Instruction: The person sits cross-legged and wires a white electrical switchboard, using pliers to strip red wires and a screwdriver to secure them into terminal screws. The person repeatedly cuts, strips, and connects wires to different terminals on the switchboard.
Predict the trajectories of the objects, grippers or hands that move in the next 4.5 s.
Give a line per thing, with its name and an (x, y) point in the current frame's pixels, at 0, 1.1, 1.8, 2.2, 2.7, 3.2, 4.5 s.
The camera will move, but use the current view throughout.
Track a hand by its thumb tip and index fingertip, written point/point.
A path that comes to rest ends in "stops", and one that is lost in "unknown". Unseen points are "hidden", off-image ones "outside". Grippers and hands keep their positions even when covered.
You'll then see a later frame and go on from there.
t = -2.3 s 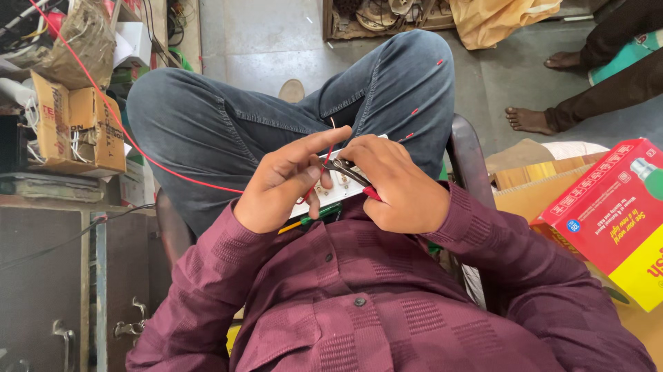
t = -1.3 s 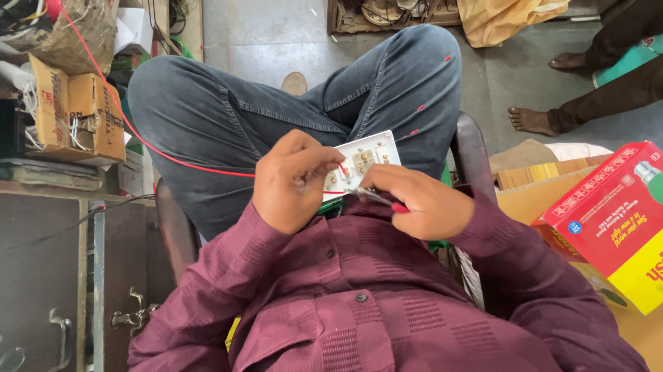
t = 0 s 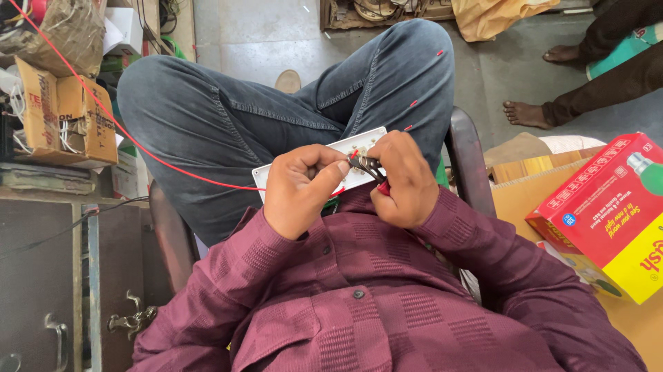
red-handled cutting pliers: (377, 178) (382, 230) stops
long red wire: (143, 150) (150, 161) (159, 167) (168, 166) stops
short red wire piece: (351, 158) (343, 170) (354, 180) (358, 181) (364, 181) hidden (362, 189)
left hand: (343, 167)/(347, 169) (333, 168)/(340, 164) (348, 177)/(352, 170) (351, 181)/(351, 174) (335, 184)/(347, 169) (350, 189)/(352, 182) (354, 189)/(350, 182)
right hand: (381, 189)/(373, 155) (348, 169)/(332, 166) (360, 186)/(352, 186) (362, 190)/(359, 187) (364, 181)/(380, 183) (360, 186)/(375, 194) (362, 201)/(360, 198)

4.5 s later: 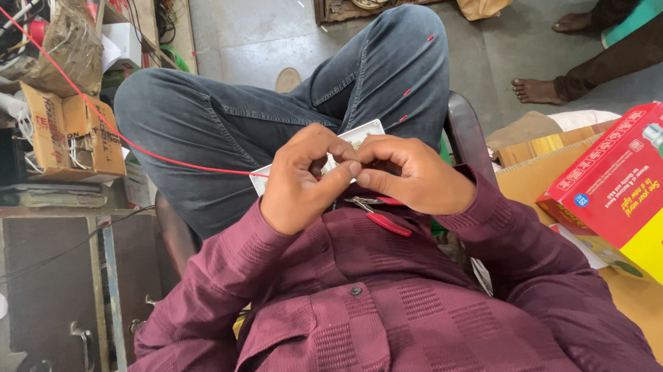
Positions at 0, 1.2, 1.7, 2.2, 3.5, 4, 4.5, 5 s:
long red wire: (141, 151) (150, 150) (157, 151) (177, 147) stops
short red wire piece: (362, 167) (370, 175) (362, 179) (370, 163) (355, 160) (350, 161) (361, 160) (355, 158)
white switchboard: (322, 164) (322, 164) (322, 164) (311, 169) (300, 167) stops
left hand: (351, 168)/(347, 161) (351, 186)/(357, 167) (351, 182)/(355, 173) (348, 175)/(352, 160) (338, 172)/(346, 163) (344, 169)/(338, 159) (355, 168)/(353, 160) (352, 166)/(346, 158)
right hand: (362, 182)/(360, 179) (373, 175)/(384, 174) (370, 184)/(374, 177) (380, 163)/(378, 160) (363, 165)/(361, 161) (363, 164)/(361, 160) (368, 161)/(367, 158) (362, 157)/(361, 155)

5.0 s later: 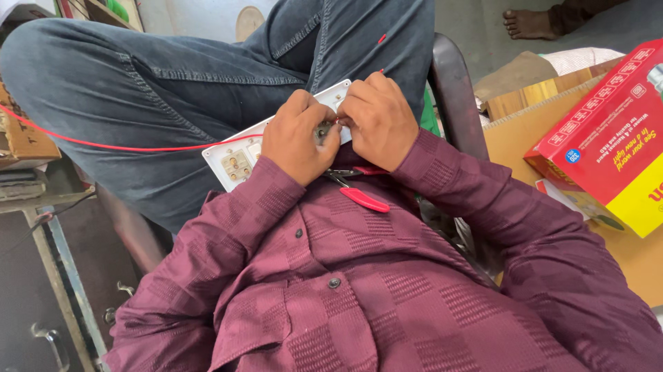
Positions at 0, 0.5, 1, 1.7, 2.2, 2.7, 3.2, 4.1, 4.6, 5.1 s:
red-handled cutting pliers: (358, 191) (358, 191) (358, 191) (358, 191) (358, 191) (358, 191) (358, 191) (362, 188) (345, 191) (357, 180)
green and yellow screwdriver: hidden hidden hidden hidden hidden hidden hidden (293, 174) (272, 194) (442, 91)
white switchboard: (282, 137) (282, 139) (280, 138) (278, 139) (280, 139) (278, 139) (279, 139) (285, 132) (285, 132) (294, 129)
left hand: (337, 130)/(329, 122) (339, 128)/(336, 122) (339, 129)/(333, 128) (344, 133)/(335, 126) (342, 130)/(334, 128) (340, 132)/(332, 123) (341, 129)/(335, 121) (278, 191)/(279, 185) (266, 205)/(261, 197) (378, 131)/(367, 92)
right hand: (347, 119)/(346, 117) (353, 123)/(355, 110) (353, 123)/(357, 110) (351, 128)/(352, 119) (354, 126)/(354, 118) (352, 128)/(355, 117) (359, 128)/(364, 112) (355, 187)/(352, 167) (340, 192)/(331, 175) (464, 88)/(486, 73)

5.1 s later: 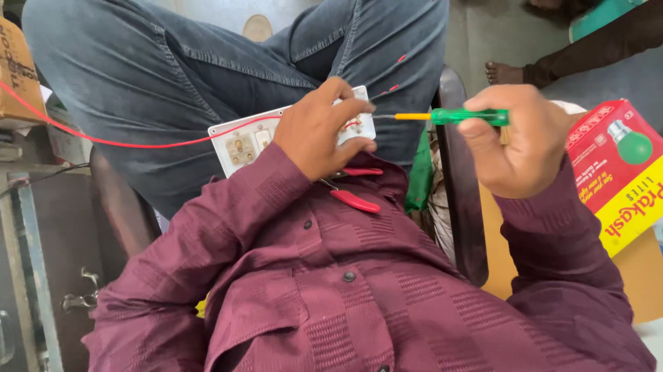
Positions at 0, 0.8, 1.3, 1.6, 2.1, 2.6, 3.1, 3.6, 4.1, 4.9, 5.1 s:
green and yellow screwdriver: (440, 117) (416, 122) (406, 129) (395, 127) (388, 130) (402, 131) (418, 128) (405, 130) (397, 135) (374, 137) (373, 136)
left hand: (376, 146)/(370, 108) (359, 137)/(363, 126) (361, 128)/(364, 125) (360, 128)/(365, 125) (358, 128)/(364, 124) (356, 128)/(363, 125) (358, 136)/(367, 108) (346, 137)/(349, 131) (349, 134)/(350, 132) (346, 133)/(347, 129) (342, 139)/(348, 130)
right hand: (460, 117)/(479, 107) (432, 128)/(436, 116) (406, 151)/(417, 134) (399, 141)/(406, 133) (396, 157)/(404, 146) (396, 147)/(410, 135) (411, 139)/(426, 129) (420, 144)/(410, 137) (415, 149)/(403, 139) (397, 146)/(400, 140) (392, 146)/(403, 144)

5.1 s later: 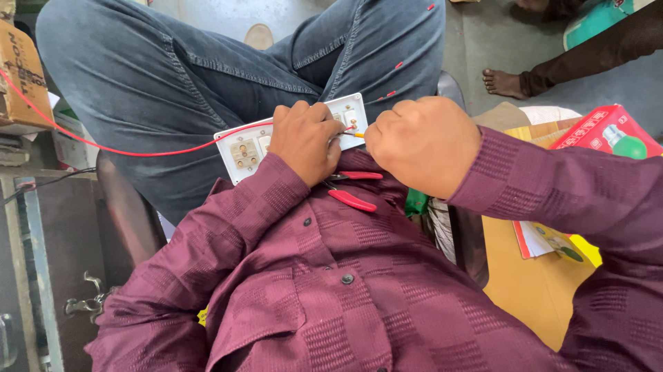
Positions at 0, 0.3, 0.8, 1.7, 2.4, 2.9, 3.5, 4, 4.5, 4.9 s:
red-handled cutting pliers: (348, 188) (348, 188) (348, 188) (352, 186) (399, 94) (359, 123) (347, 140) (354, 143) (342, 179) (354, 188)
green and yellow screwdriver: (364, 136) (362, 135) (399, 131) (331, 174) stops
long red wire: (114, 151) (114, 151) (106, 161) (88, 145) (87, 139) (86, 138) (87, 136) (87, 130) (79, 122) (116, 49)
left hand: (336, 142)/(342, 132) (334, 142)/(343, 133) (316, 140)/(322, 101) (254, 140)/(233, 86) (292, 116)/(294, 103) (314, 121)/(320, 114) (345, 139)/(308, 139) (321, 137)/(302, 150) (310, 122)/(319, 104) (340, 152)/(346, 131)
right hand: (384, 148)/(394, 145) (379, 148)/(386, 136) (413, 152)/(413, 142) (358, 193)/(344, 179) (404, 107)/(404, 61) (361, 138)/(342, 92) (354, 154)/(344, 123) (356, 156)/(340, 128) (339, 198)/(327, 157) (340, 157)/(347, 148)

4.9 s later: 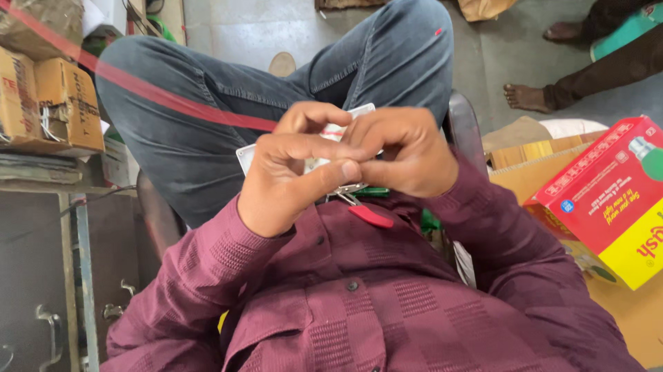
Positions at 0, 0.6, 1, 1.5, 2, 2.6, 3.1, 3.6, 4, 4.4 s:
long red wire: (155, 95) (408, 58) (402, 55) (359, 46) (422, 66) (340, 74) (339, 70) (352, 74) (340, 78) (337, 82)
left hand: (350, 172)/(356, 152) (331, 169)/(338, 154) (334, 168)/(339, 139) (345, 173)/(348, 154) (342, 170)/(344, 161) (313, 168)/(315, 152) (312, 168)/(310, 157) (318, 172)/(308, 162) (313, 169)/(310, 161) (314, 170)/(313, 160)
right hand: (350, 176)/(358, 168) (362, 154)/(373, 160) (359, 157)/(363, 149) (363, 162)/(363, 155) (367, 162)/(359, 153) (345, 162)/(344, 160) (338, 164)/(340, 162) (338, 164)/(336, 162) (335, 165)/(338, 162) (337, 166)/(343, 164)

